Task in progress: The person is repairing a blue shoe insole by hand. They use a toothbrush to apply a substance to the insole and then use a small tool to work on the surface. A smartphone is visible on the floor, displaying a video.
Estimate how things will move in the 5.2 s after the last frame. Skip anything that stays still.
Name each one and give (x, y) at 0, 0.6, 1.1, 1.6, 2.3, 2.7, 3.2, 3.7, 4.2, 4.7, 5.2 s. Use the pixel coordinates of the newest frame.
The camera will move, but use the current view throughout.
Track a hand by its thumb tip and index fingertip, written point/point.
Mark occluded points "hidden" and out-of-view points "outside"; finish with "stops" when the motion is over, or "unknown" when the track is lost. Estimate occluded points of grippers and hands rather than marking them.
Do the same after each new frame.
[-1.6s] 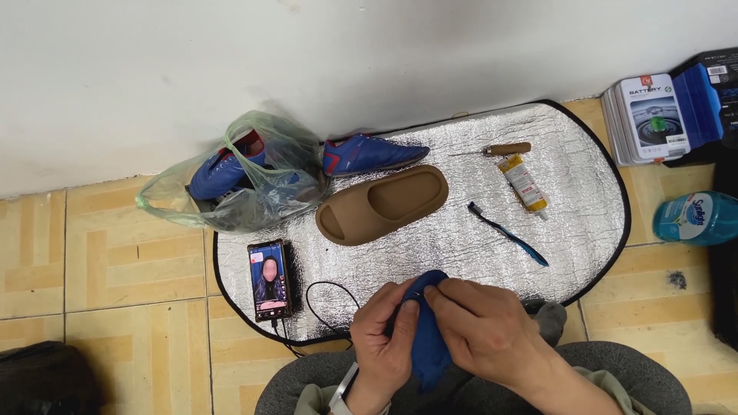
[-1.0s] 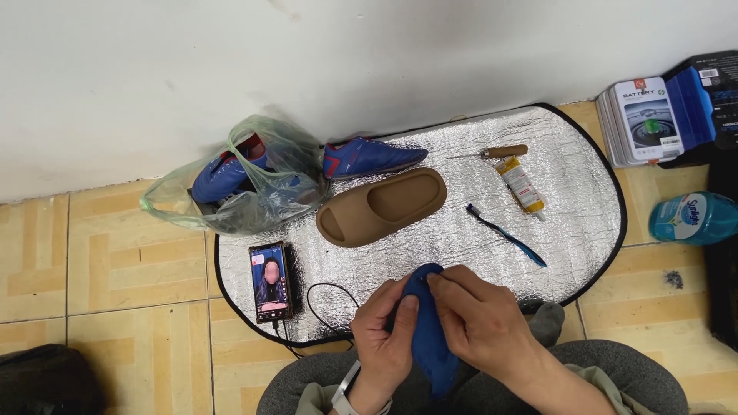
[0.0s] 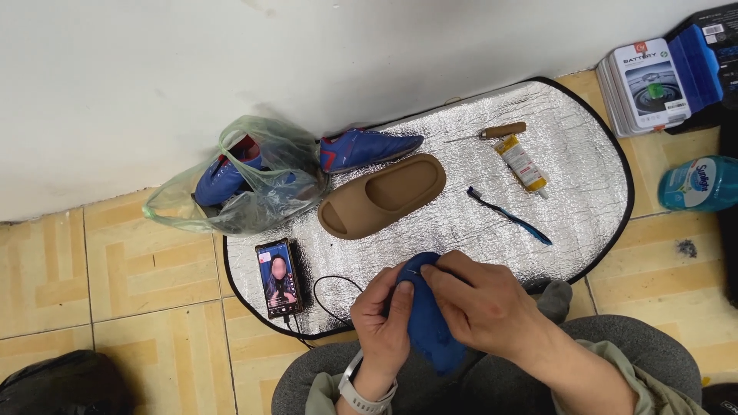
blue shoe insole: (429, 316) (431, 318) (431, 309) (435, 266) (433, 303) (417, 312) (430, 297) (429, 290) (430, 289) (429, 289) (440, 280)
small dark-handled blade tool: (441, 271) (444, 282) (442, 289) (438, 296) (495, 257) (470, 292) (448, 279) (444, 285) (448, 286) (444, 282) (437, 292)
left hand: (409, 287)/(416, 264) (412, 290)/(419, 267) (416, 291)/(417, 263) (423, 297)/(426, 262) (399, 286)/(399, 263) (387, 289)/(392, 252) (417, 292)/(410, 269) (410, 308)/(414, 270) stops
right hand: (439, 291)/(420, 275) (438, 294)/(421, 281) (427, 286)/(424, 270) (435, 291)/(431, 281) (480, 266)/(470, 248) (452, 297)/(452, 303) (457, 287)/(457, 280) (444, 304)/(429, 277) (442, 305)/(426, 277) (437, 301)/(425, 276) (434, 309)/(419, 285)

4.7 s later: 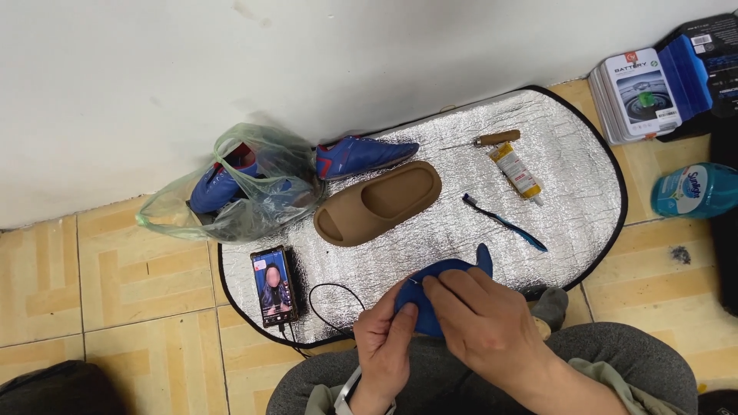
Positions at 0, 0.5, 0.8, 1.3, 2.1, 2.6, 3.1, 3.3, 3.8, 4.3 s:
blue shoe insole: (428, 296) (438, 287) (438, 287) (425, 297) (393, 253) (412, 281) (420, 297) (427, 303) stops
small dark-handled blade tool: (443, 289) (435, 300) (435, 301) (442, 290) (432, 290) (420, 293) (427, 288) (444, 262) (438, 282) (446, 285)
left hand: (411, 311)/(417, 278) (408, 311)/(417, 279) (410, 311)/(419, 279) (411, 311)/(419, 279) (405, 301)/(392, 272) (403, 303)/(399, 273) (407, 305)/(412, 277) stops
right hand: (436, 308)/(424, 284) (433, 317)/(418, 293) (433, 314)/(419, 294) (436, 309)/(424, 290) (436, 302)/(429, 290) (431, 295)/(426, 286) (432, 288)/(429, 279) (441, 273)/(438, 266) (436, 298)/(425, 281) (435, 303)/(423, 284)

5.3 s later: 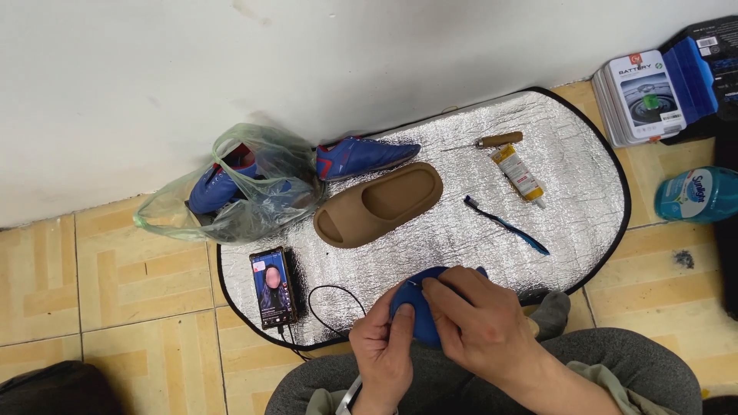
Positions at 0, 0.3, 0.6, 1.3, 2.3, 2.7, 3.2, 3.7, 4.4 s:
blue shoe insole: (423, 307) (423, 309) (423, 313) (427, 323) (431, 327) (432, 327) (433, 321) stops
right hand: (434, 306)/(422, 289) (437, 308)/(423, 291) (437, 314)/(422, 297) (443, 313)/(429, 299) (448, 312)/(431, 301) (447, 311)/(432, 301) (450, 308)/(433, 296) (447, 309)/(431, 297) (444, 305)/(430, 294)

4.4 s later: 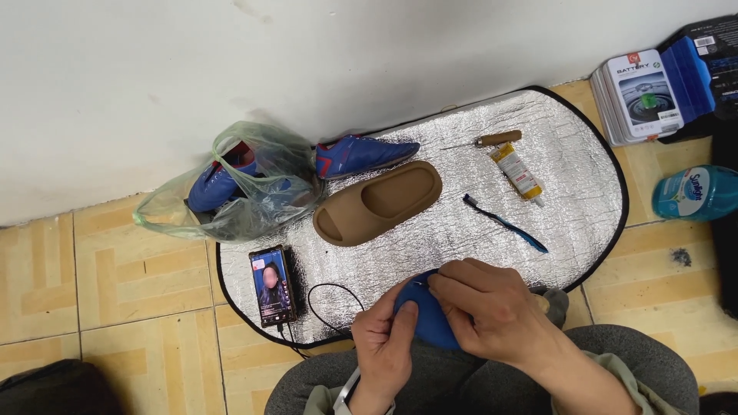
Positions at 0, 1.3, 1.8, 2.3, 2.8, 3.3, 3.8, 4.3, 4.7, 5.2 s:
left hand: (412, 310)/(419, 278) (411, 301)/(416, 289) stops

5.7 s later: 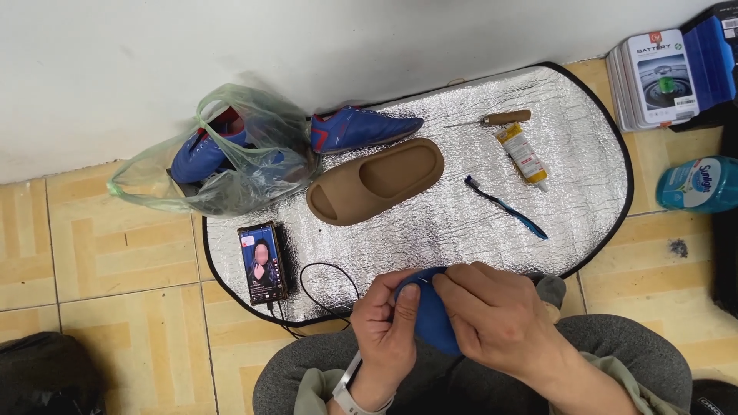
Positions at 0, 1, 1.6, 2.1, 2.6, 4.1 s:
blue shoe insole: (432, 311) (435, 313) (447, 261) (456, 255) stops
small dark-handled blade tool: (437, 280) (438, 283) (437, 276) (456, 282) (456, 280) (456, 274)
left hand: (413, 288)/(420, 274) (416, 287)/(422, 273) (413, 288)/(416, 266) (420, 293)/(428, 260) stops

